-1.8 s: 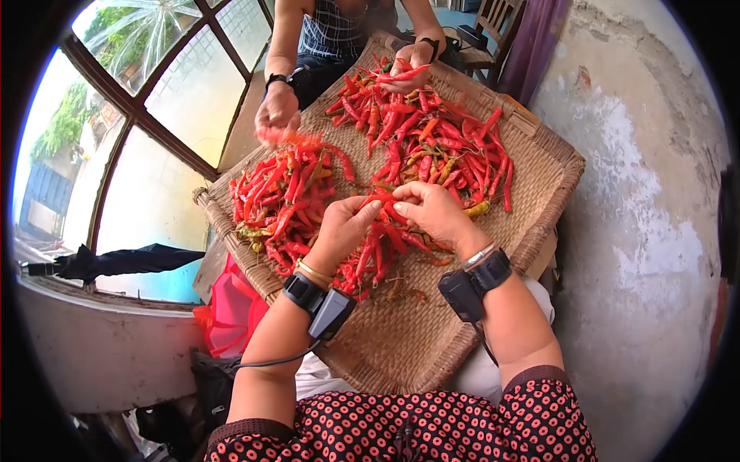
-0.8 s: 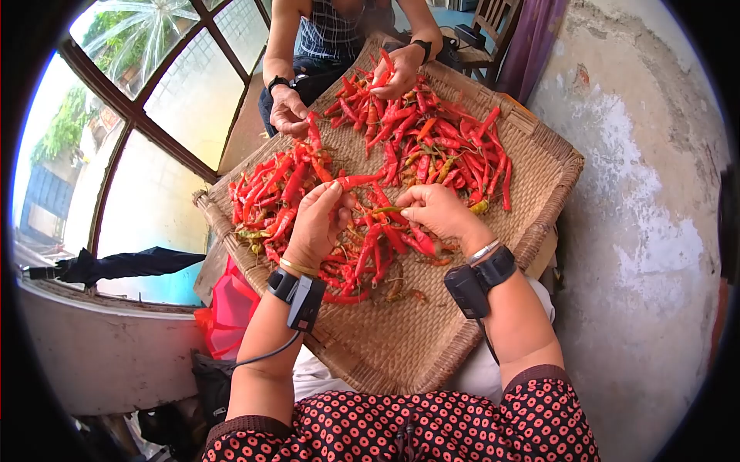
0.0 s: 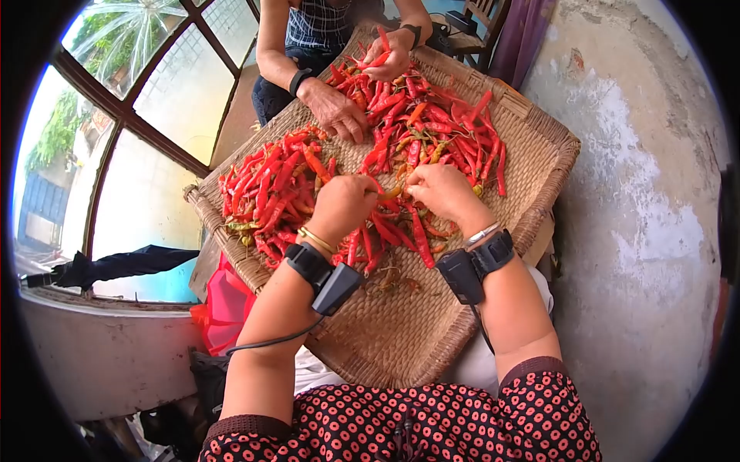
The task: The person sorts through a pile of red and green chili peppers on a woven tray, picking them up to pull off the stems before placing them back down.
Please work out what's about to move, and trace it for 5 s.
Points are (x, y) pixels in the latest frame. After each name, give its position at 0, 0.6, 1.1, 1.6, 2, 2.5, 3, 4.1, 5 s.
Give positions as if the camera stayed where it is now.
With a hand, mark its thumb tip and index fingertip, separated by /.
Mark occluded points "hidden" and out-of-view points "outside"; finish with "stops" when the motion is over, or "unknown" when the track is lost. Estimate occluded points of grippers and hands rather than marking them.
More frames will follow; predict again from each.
curved yellow-green chili pepper: (392, 192) (377, 156) stops
short red chili pepper: hidden hidden (404, 152) (369, 161) hidden hidden hidden hidden hidden
left hand: (372, 196)/(371, 191) (379, 198)/(380, 197) (389, 161)/(387, 154) (432, 223)/(412, 221) (418, 228)/(411, 212) (408, 219)/(409, 212) (402, 209)/(403, 210) (376, 180)/(384, 180) (369, 164)/(365, 153)
right hand: (410, 191)/(414, 185) (412, 165)/(411, 167) (425, 147)/(420, 150) (447, 132)/(437, 133) (430, 140)/(422, 147) (416, 151)/(409, 157) (392, 202)/(394, 191) (392, 145)/(388, 147) (483, 141)/(474, 144)

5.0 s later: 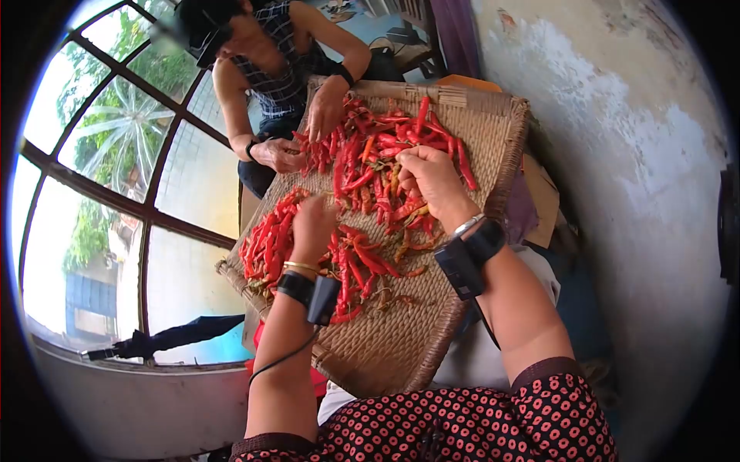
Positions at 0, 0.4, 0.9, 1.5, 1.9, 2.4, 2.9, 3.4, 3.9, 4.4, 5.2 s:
slender red chili pepper: (387, 266) (387, 266) (387, 266) (387, 266) (387, 250) (355, 228) hidden hidden hidden hidden hidden
small red chili pepper: hidden hidden hidden hidden hidden hidden hidden hidden (340, 240) (340, 246) (315, 227)
left hand: (332, 208)/(329, 199) (361, 265)/(371, 251) (366, 270)/(368, 257) (340, 196)/(335, 190) (373, 254)/(374, 246) (356, 237)/(360, 237) (319, 275)/(319, 270) (311, 280)/(310, 276) (333, 262)/(330, 249) (329, 264)/(326, 258) (300, 240)/(304, 241)
right hand: (401, 155)/(397, 160) (383, 169)/(380, 174) (374, 172)/(371, 177) (380, 163)/(376, 167) (374, 168)/(371, 174) (360, 227)/(359, 225) (365, 195)/(365, 199) (368, 228)/(370, 218) (373, 238)/(375, 229) (343, 240)/(358, 231) (334, 222)/(325, 204)

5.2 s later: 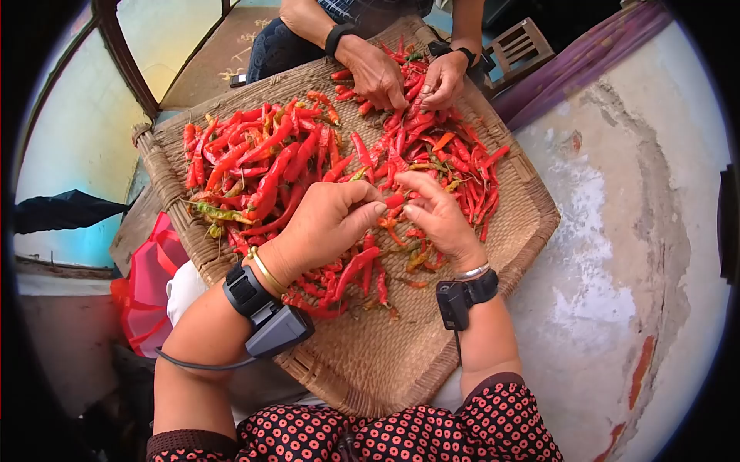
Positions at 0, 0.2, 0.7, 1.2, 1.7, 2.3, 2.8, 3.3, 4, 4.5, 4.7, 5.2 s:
thin red chili pepper: hidden hidden (375, 206) (397, 202) hidden hidden hidden hidden hidden hidden hidden hidden
orange chili pepper: hidden hidden hidden (369, 212) (369, 212) (378, 216) (397, 182) (405, 193) hidden hidden hidden hidden
plump red chili pepper: hidden hidden hidden hidden hidden hidden (391, 219) (382, 223) (374, 203) (383, 209) (392, 224) hidden
left hand: (379, 213)/(375, 212) (369, 193)/(369, 205) (362, 246)/(364, 224) (367, 263)/(376, 240) (351, 257)/(358, 246) (370, 225)/(378, 204) (380, 210)/(362, 175) (373, 245)/(363, 247) (371, 227)/(358, 233) (378, 230)/(371, 240) (369, 231)/(362, 222) (359, 246)/(356, 228)
right hand: (405, 206)/(401, 175) (395, 225)/(387, 198) (441, 178)/(440, 164) (387, 210)/(384, 209) (441, 181)/(437, 172) (393, 225)/(390, 219) (426, 184)/(420, 177) (438, 178)/(432, 173) (392, 226)/(386, 214) (388, 213)/(381, 209) (407, 204)/(403, 206) (379, 225)/(376, 210)

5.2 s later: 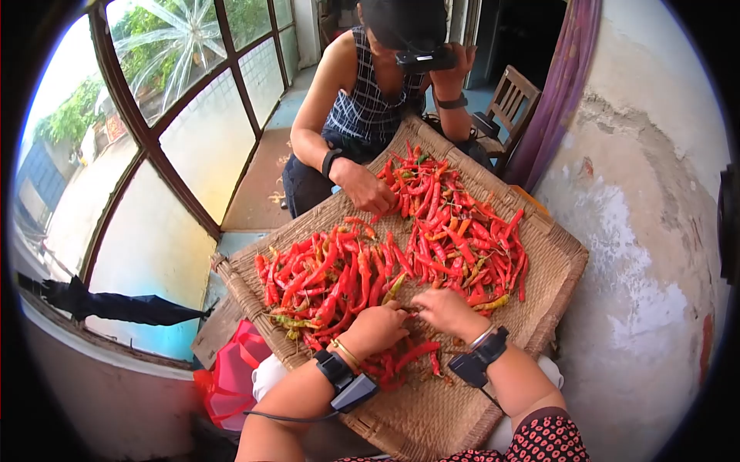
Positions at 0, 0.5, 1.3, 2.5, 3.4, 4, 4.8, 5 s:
narrow red chili pepper: (410, 311) (418, 310) (417, 294) hidden hidden hidden hidden hidden
small yellowish chili pepper: hidden hidden hidden hidden (409, 317) (424, 321) hidden hidden
left hand: (405, 332)/(402, 318) (412, 322)/(411, 304) (416, 310)/(409, 317) (393, 307)/(389, 283) (405, 338)/(406, 325) (424, 334)/(420, 330) (402, 350)/(405, 334) (400, 342)/(397, 334)
right hand: (419, 312)/(415, 302) (426, 313)/(428, 308) (446, 301)/(442, 296) (435, 284)/(430, 274) (416, 323)/(406, 315) (429, 325)/(423, 318) (419, 333)/(413, 320) (423, 345)/(422, 334)

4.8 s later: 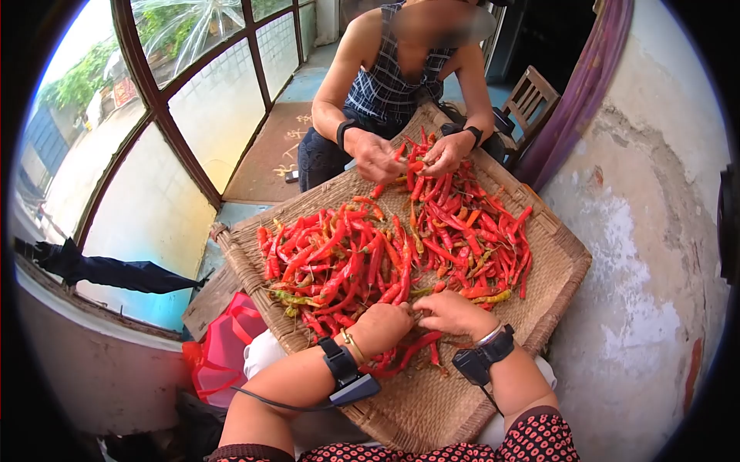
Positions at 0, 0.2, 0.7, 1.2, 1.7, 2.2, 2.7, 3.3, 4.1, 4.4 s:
bright red chili pepper: hidden hidden hidden (415, 280) (412, 286) (434, 293) hidden hidden hidden hidden
left hand: (402, 336)/(406, 321) (401, 328)/(398, 319) (422, 306)/(417, 300) (398, 298)/(393, 279) (400, 316)/(402, 294) (419, 309)/(411, 300) (391, 279)/(389, 264) (389, 302)/(390, 284) (403, 325)/(405, 320) (404, 326)/(405, 320)
right hand: (422, 320)/(416, 306) (424, 333)/(424, 322) (428, 305)/(432, 301) (471, 252)/(466, 243) (418, 302)/(420, 285) (452, 277)/(446, 278) (459, 261)/(452, 252) (415, 300)/(411, 286) (432, 288)/(439, 279) (440, 284)/(445, 278)

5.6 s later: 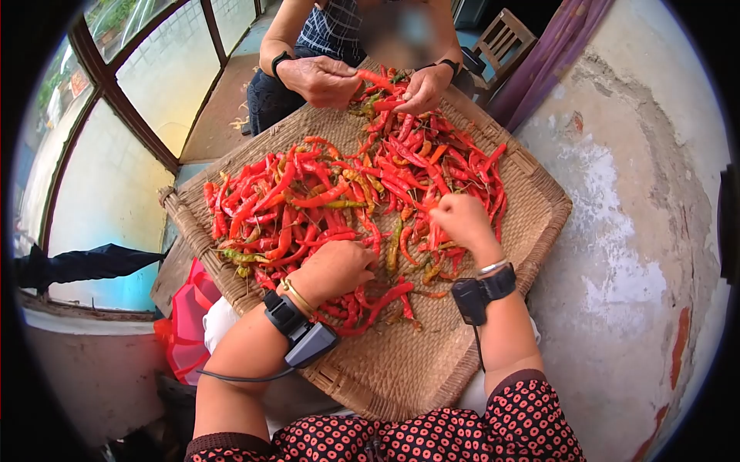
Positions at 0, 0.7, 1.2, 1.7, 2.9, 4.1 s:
green chili pepper: (394, 245) (394, 245) (441, 182) (445, 168) stops
red chili pepper: hidden hidden hidden (380, 249) (394, 271) hidden
left hand: (367, 277)/(367, 264) (367, 273)/(368, 256) (371, 283)/(373, 268) (386, 275)/(378, 272) (395, 282)/(391, 273) (421, 191)/(411, 178)
right hand: (430, 213)/(440, 211) (392, 275)/(387, 260) (424, 225)/(424, 213) (388, 251)/(385, 243) (409, 278)/(406, 269) (438, 217)/(442, 196)

